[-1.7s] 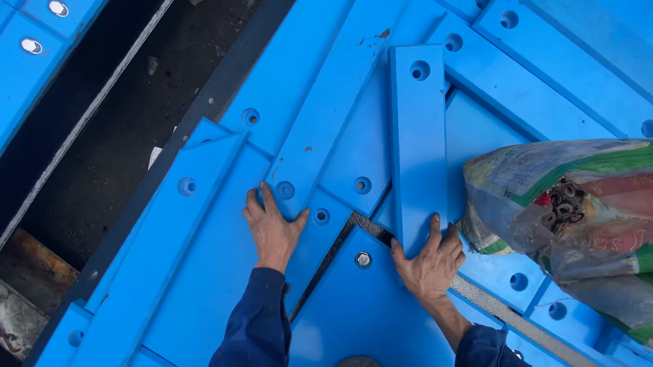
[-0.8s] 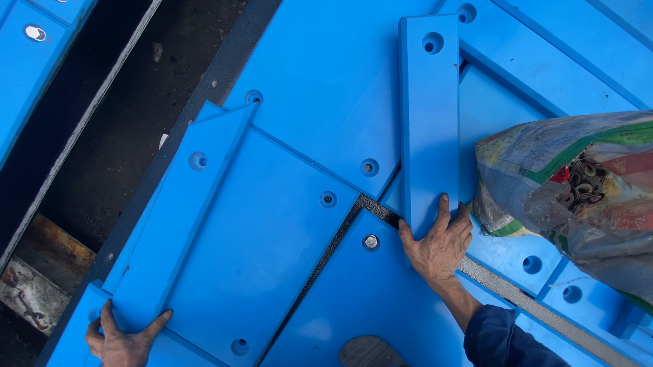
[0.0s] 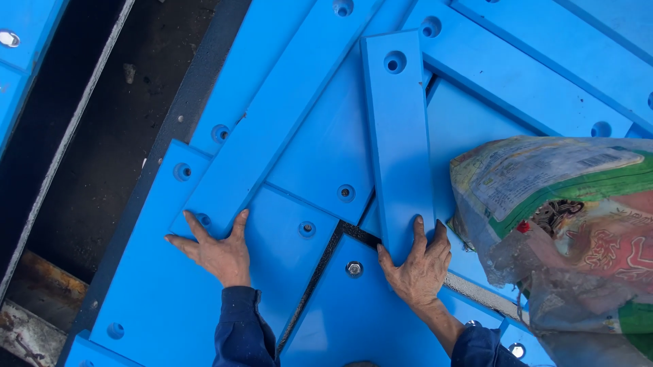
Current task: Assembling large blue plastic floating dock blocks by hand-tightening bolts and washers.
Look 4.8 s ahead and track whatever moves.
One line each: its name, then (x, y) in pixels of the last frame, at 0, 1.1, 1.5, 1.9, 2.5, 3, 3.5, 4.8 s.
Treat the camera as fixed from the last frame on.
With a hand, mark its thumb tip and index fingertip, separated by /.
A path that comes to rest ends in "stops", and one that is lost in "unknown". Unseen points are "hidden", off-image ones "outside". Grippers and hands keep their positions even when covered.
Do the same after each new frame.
square blue plastic panel: (189, 280) (227, 251) (250, 292) (261, 285) (287, 301) stops
square blue plastic panel: (97, 357) (97, 357) (97, 357) (97, 357) (97, 357) (97, 357) (97, 357) outside
left hand: (251, 213)/(196, 210) (230, 307)/(213, 290) outside outside outside outside outside outside
right hand: (383, 247)/(421, 216) (400, 262)/(444, 240) (367, 296)/(355, 282) (362, 314)/(362, 290) (376, 309)/(387, 286) outside/(270, 359) outside outside

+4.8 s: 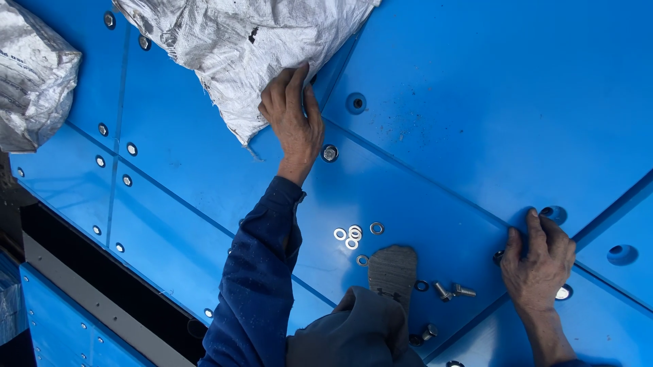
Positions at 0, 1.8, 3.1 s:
square blue plastic panel: (500, 97) (491, 107) (491, 107)
white woven sack: (250, 51) hidden (188, 152)
steel hex bolt: (442, 292) (447, 249) (434, 253)
right hand: (512, 231)/(531, 218) (427, 259)/(431, 244) (291, 123)/(291, 13)

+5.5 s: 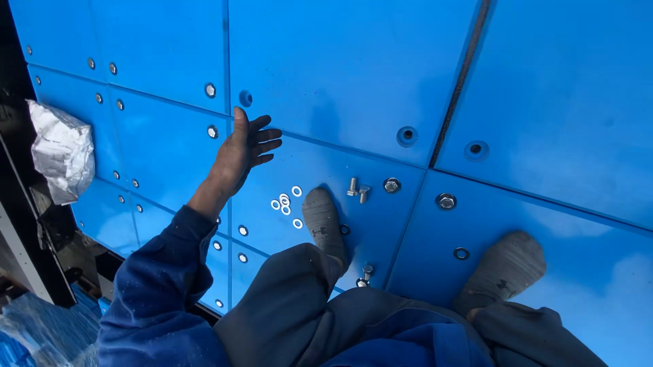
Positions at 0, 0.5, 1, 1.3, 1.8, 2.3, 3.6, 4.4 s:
steel hex bolt: (353, 187) (353, 187) (353, 187) (378, 187) (335, 186) (356, 180) (438, 147) (452, 153)
steel washer: (284, 198) (284, 198) (284, 198) (292, 199) (324, 173) (347, 176) hidden hidden
left hand: (243, 118)/(263, 123) (242, 188)/(234, 175) (294, 212)/(274, 199) (309, 206)/(299, 198) (320, 176)/(328, 170) (339, 175)/(352, 171) (291, 119)/(281, 107) (288, 119)/(284, 118)

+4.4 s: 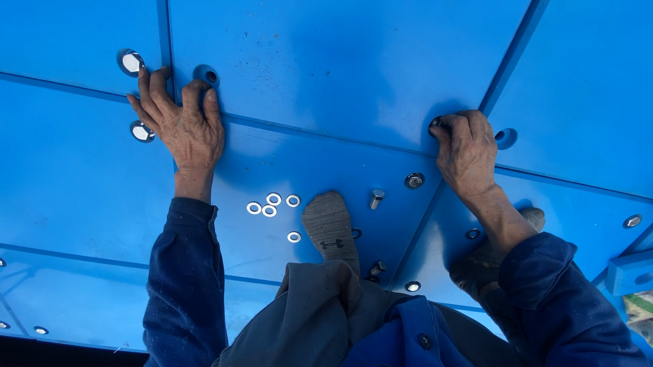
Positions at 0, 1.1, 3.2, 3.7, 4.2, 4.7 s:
steel hex bolt: (436, 124) (437, 120) hidden (418, 85) (464, 84) (464, 84)
steel hex bolt: (377, 199) (377, 199) (377, 199) (377, 199) (377, 199) (383, 169)
steel washer: (254, 208) (254, 208) (254, 208) (254, 208) (261, 197) (267, 186)
left hand: (211, 90)/(203, 85) (199, 81)/(198, 77) (178, 124)/(175, 115) (195, 124)/(182, 106) (264, 162)/(247, 153) (277, 180)/(264, 174)

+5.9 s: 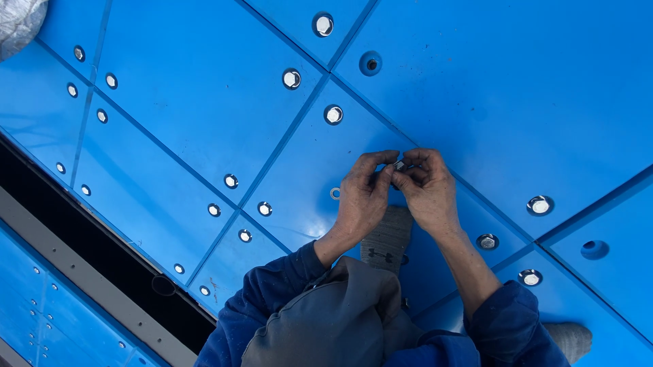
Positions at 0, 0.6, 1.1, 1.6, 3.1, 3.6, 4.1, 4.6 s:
steel hex bolt: (401, 166) (381, 76) (380, 75) (378, 75) (376, 82) stops
left hand: (391, 170)/(395, 156) (358, 86)/(343, 61) (357, 83)/(339, 59) (357, 86)/(339, 61) (359, 90)/(334, 65) stops
right hand: (394, 175)/(401, 163) (379, 84)/(379, 70) (370, 79)/(363, 74) (372, 83)/(378, 72) (373, 92)/(385, 73) (379, 89)/(380, 81) (374, 92)/(383, 79) (371, 89)/(381, 74)

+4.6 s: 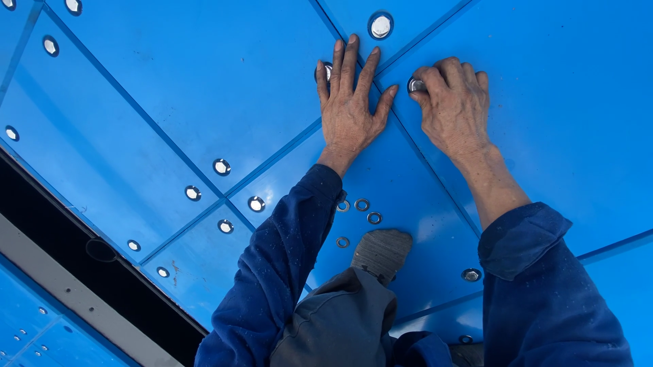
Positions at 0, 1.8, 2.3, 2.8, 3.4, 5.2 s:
steel hex bolt: (416, 85) hidden hidden hidden (361, 29) (361, 29)
bunch of steel washers: (360, 211) (360, 211) (342, 184) (451, 101) (411, 100) (411, 100)
steel washer: (465, 339) (465, 339) (465, 339) (465, 339) (494, 306) (550, 273)
left hand: (398, 89)/(380, 52) (389, 74)/(380, 46) (338, 222)/(353, 203) (450, 156)/(473, 135) (370, 255)/(435, 246) (417, 192)/(429, 175)
right hand: (408, 91)/(425, 78) (433, 68)/(435, 76) (544, 180)/(548, 174) (494, 318)/(507, 304) (452, 287)/(472, 296) unknown

